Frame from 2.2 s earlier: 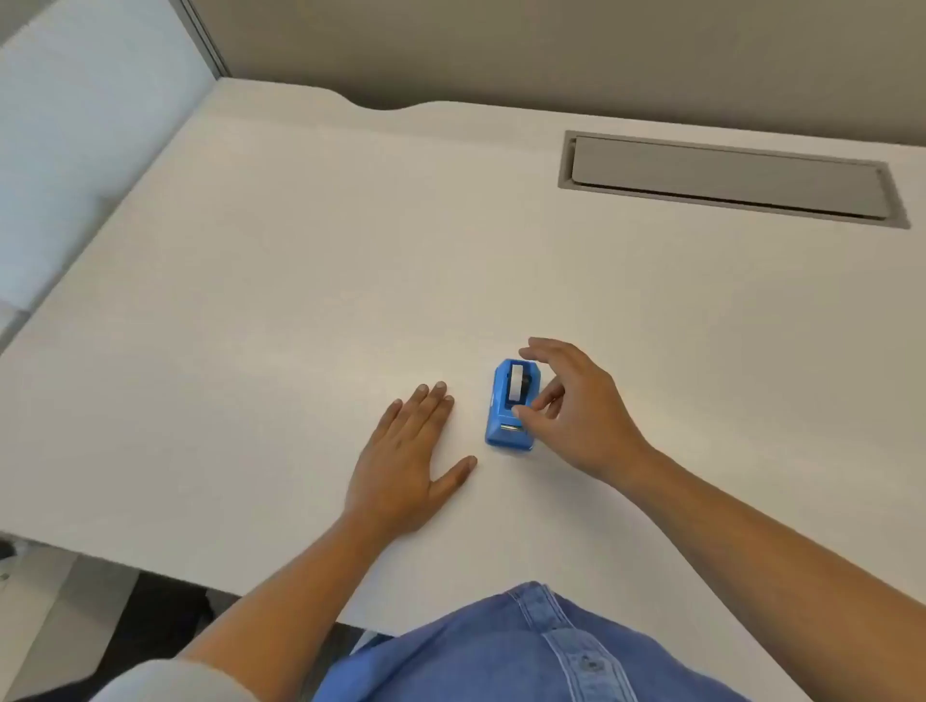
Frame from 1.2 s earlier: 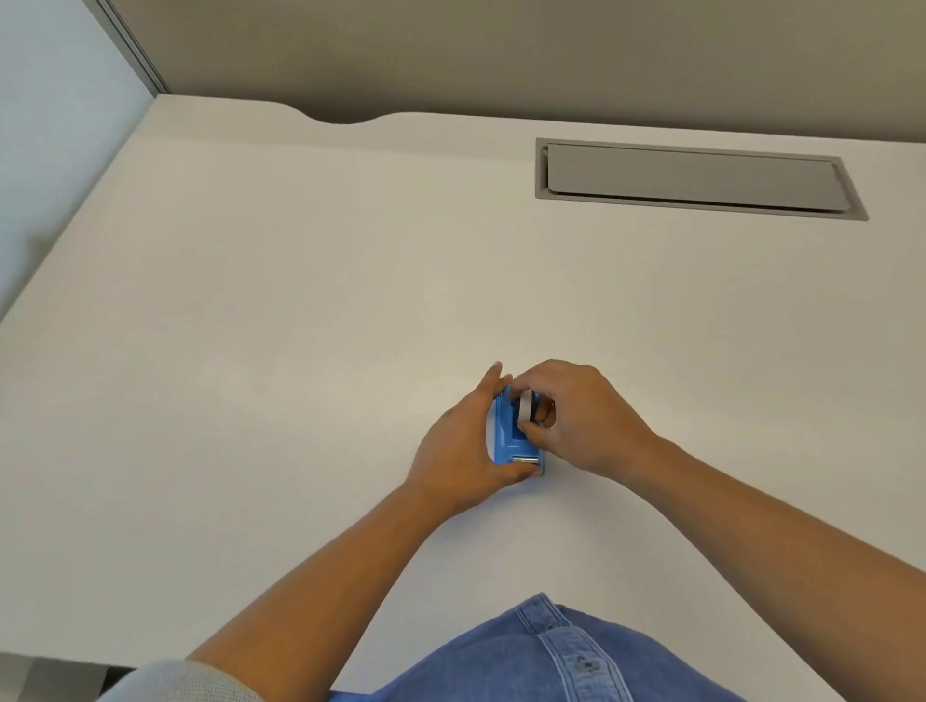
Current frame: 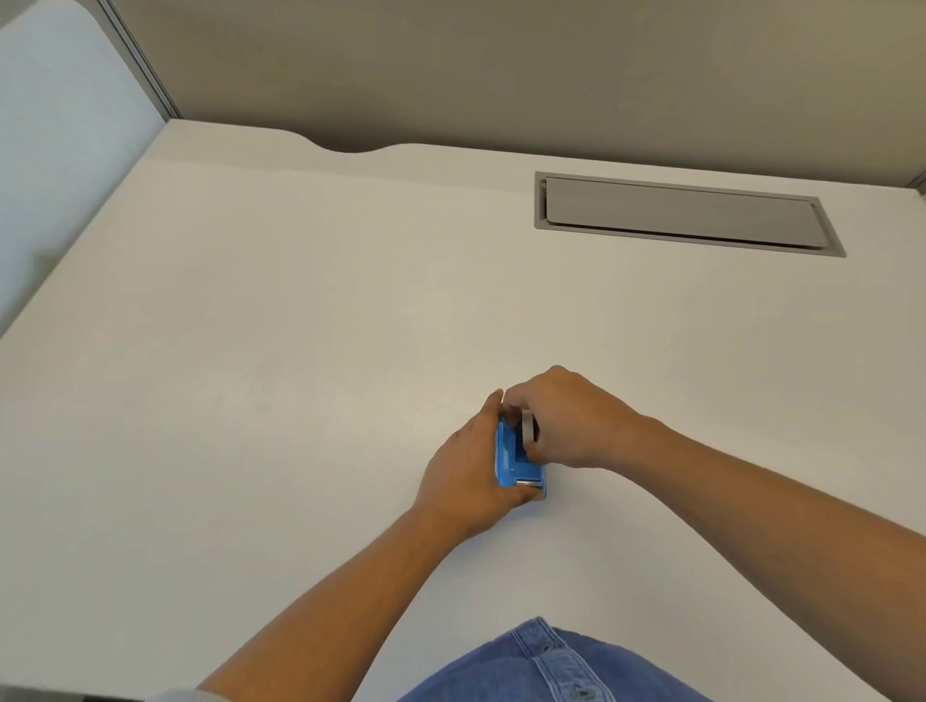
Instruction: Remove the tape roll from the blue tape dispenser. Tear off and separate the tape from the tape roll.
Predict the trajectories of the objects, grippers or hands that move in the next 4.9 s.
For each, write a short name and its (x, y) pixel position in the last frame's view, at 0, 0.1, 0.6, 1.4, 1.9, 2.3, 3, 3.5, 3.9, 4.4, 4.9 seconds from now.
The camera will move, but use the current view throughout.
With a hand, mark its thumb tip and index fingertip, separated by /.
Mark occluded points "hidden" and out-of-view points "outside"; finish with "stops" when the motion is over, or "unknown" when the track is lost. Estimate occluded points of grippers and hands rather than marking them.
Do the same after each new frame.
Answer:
white tape roll: (528, 426) (528, 424) (537, 433) (568, 482) (584, 509) (591, 516) (614, 500) (614, 502) (625, 515) (618, 495) (630, 486)
black tape spindle: hidden hidden hidden (546, 476) (555, 489) (556, 491) (568, 477) (582, 463) (587, 489) (562, 468) (564, 462)
left hand: (551, 489)/(512, 400) (550, 491)/(516, 407) (550, 505)/(501, 384) (563, 497)/(546, 474) (556, 503)/(554, 468) (562, 510)/(560, 470) (580, 504)/(566, 451) (596, 494)/(569, 481) (576, 471)/(576, 460) (584, 495)/(555, 466) (566, 477)/(560, 447)
right hand: (538, 446)/(516, 432) (536, 448)/(520, 432) (547, 451)/(527, 435) (555, 510)/(564, 448) (576, 525)/(579, 471) (564, 533)/(579, 473) (586, 515)/(595, 459) (580, 499)/(576, 457) (591, 490)/(581, 465) (582, 483)/(583, 451) (584, 496)/(593, 438)

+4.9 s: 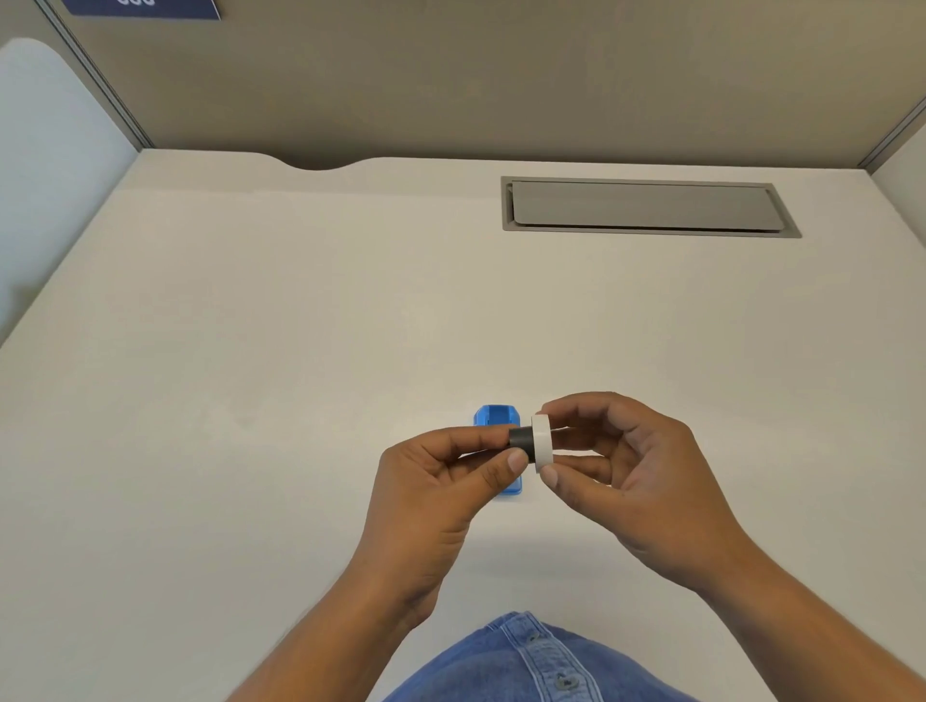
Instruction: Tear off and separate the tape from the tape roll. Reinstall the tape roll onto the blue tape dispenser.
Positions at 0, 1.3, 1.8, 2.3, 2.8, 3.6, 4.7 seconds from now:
white tape roll: (543, 441) (581, 463) (571, 474) (571, 474) hidden hidden hidden
black tape spindle: (522, 443) (501, 451) (495, 450) (479, 439) (494, 446) (502, 453) (512, 453)
clear tape roll: (559, 415) (559, 415) (560, 417) (530, 411) (488, 443) (471, 457) (471, 451)
left hand: (523, 456)/(519, 429) (503, 465)/(493, 442) (496, 465)/(487, 449) (482, 451)/(472, 434) (493, 461)/(485, 437) (490, 464)/(497, 442) (497, 457)/(504, 447)
right hand: (542, 473)/(546, 417) (566, 473)/(591, 440) (553, 438)/(547, 396) (533, 425)/(533, 404) (515, 455)/(518, 427) (503, 467)/(503, 430) (528, 460)/(521, 446)

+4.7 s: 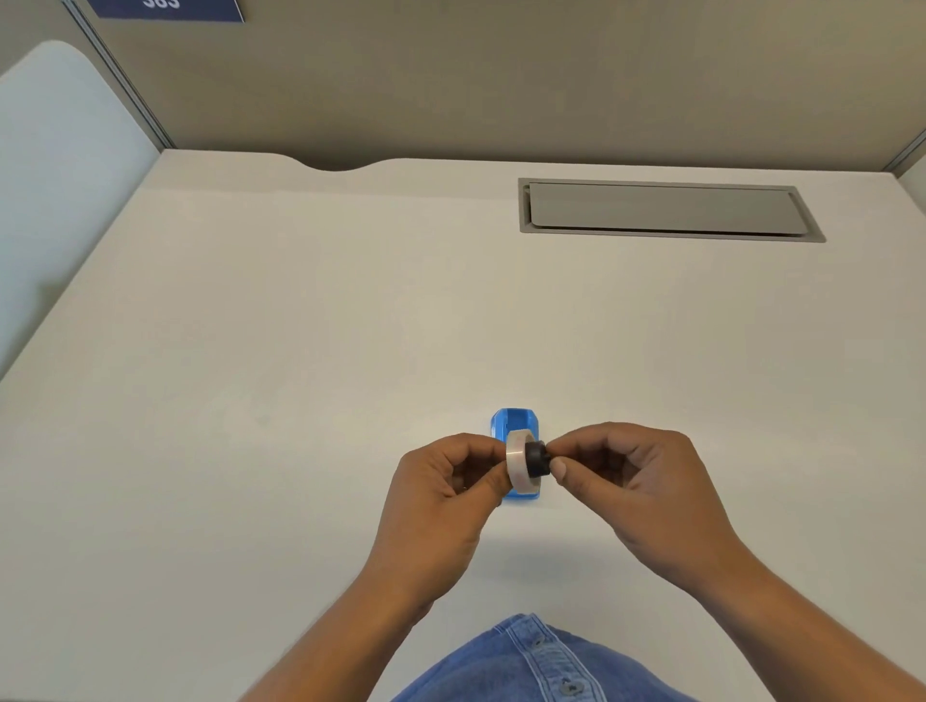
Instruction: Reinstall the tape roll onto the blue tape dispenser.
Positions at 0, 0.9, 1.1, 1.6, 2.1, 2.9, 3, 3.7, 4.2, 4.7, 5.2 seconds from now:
black tape spindle: (537, 459) (515, 426) (516, 421) (514, 424) (513, 425) stops
clear tape roll: (519, 462) (524, 426) (526, 422) (525, 425) stops
left hand: (520, 462)/(529, 452) (500, 419)/(506, 416) (502, 416)/(507, 411) (504, 434)/(500, 398) (526, 481)/(504, 402) (529, 484)/(504, 404) (528, 483)/(504, 403) (531, 494)/(509, 415) (531, 491)/(519, 413) (521, 448)/(520, 410) (521, 445)/(520, 411)
right hand: (552, 466)/(546, 451) (535, 434)/(530, 430) (537, 429)/(532, 426) (539, 440)/(532, 418) (516, 440)/(511, 402) (519, 434)/(506, 411) (517, 436)/(508, 407) (516, 442)/(509, 419) (520, 450)/(514, 419) (526, 440)/(510, 419) (521, 433)/(516, 427)

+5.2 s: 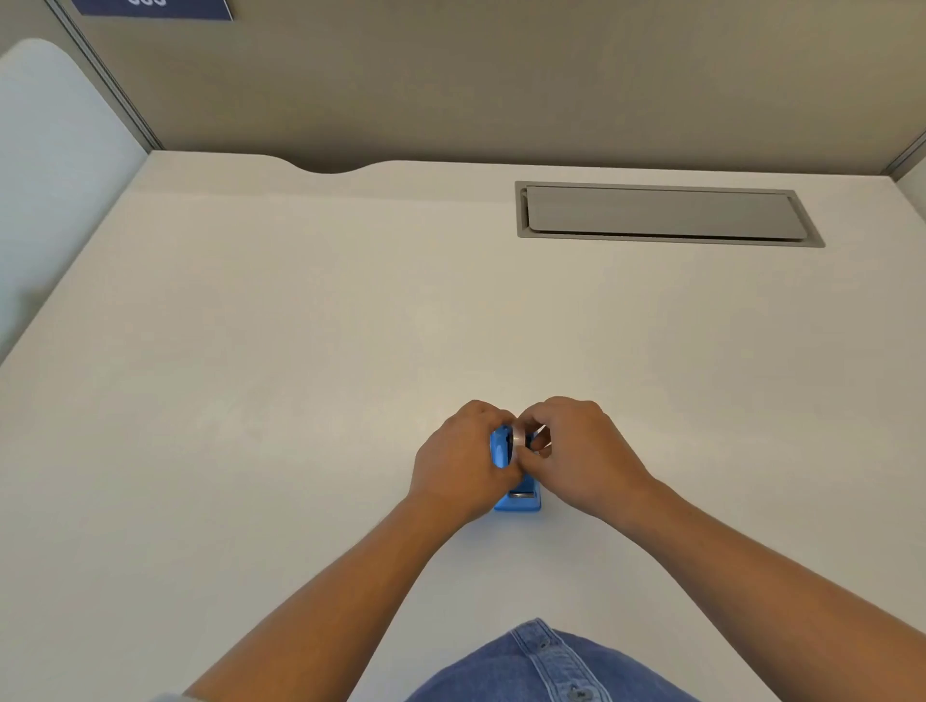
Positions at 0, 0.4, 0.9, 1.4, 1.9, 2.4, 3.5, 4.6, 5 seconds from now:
left hand: (521, 459)/(519, 424) (520, 460)/(518, 426) (519, 460)/(517, 423) (528, 461)/(519, 415) (524, 451)/(518, 419) (521, 521)/(514, 419) (527, 508)/(510, 418) (518, 514)/(507, 415) (513, 508)/(507, 416)
right hand: (521, 447)/(516, 441) (512, 426)/(518, 428) (518, 423)/(523, 427) (531, 419)/(523, 427) (521, 420)/(519, 429) (519, 419)/(520, 430) (532, 479)/(531, 488) (514, 522)/(516, 519) (523, 536)/(534, 531)

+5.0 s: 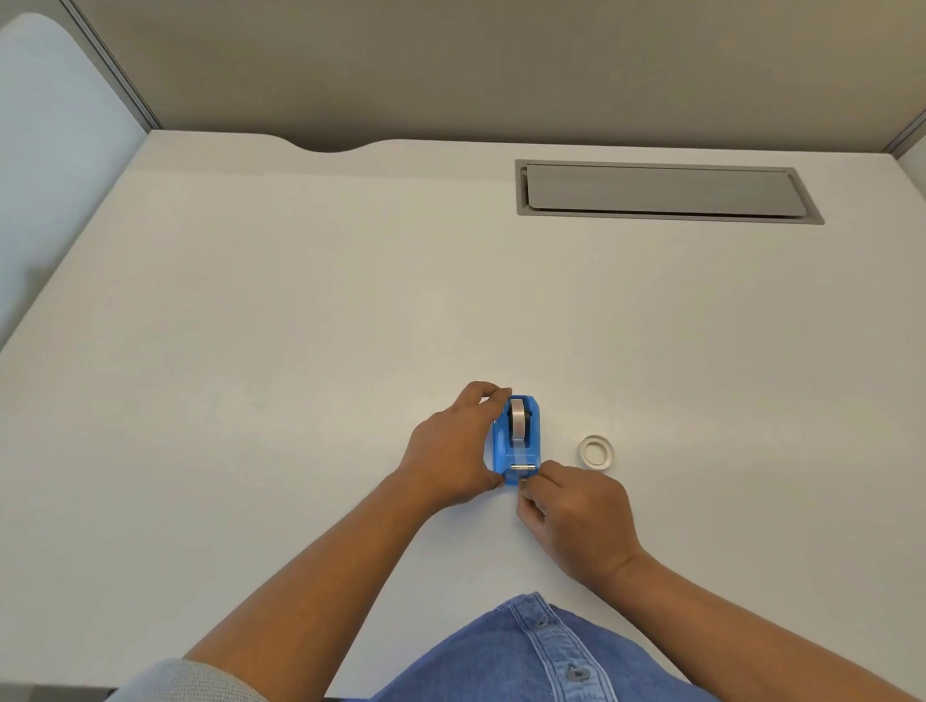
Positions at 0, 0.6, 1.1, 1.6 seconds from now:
right hand: (522, 502)/(532, 497) (556, 490)/(552, 480) (516, 471)/(531, 466) (514, 478)/(538, 471)

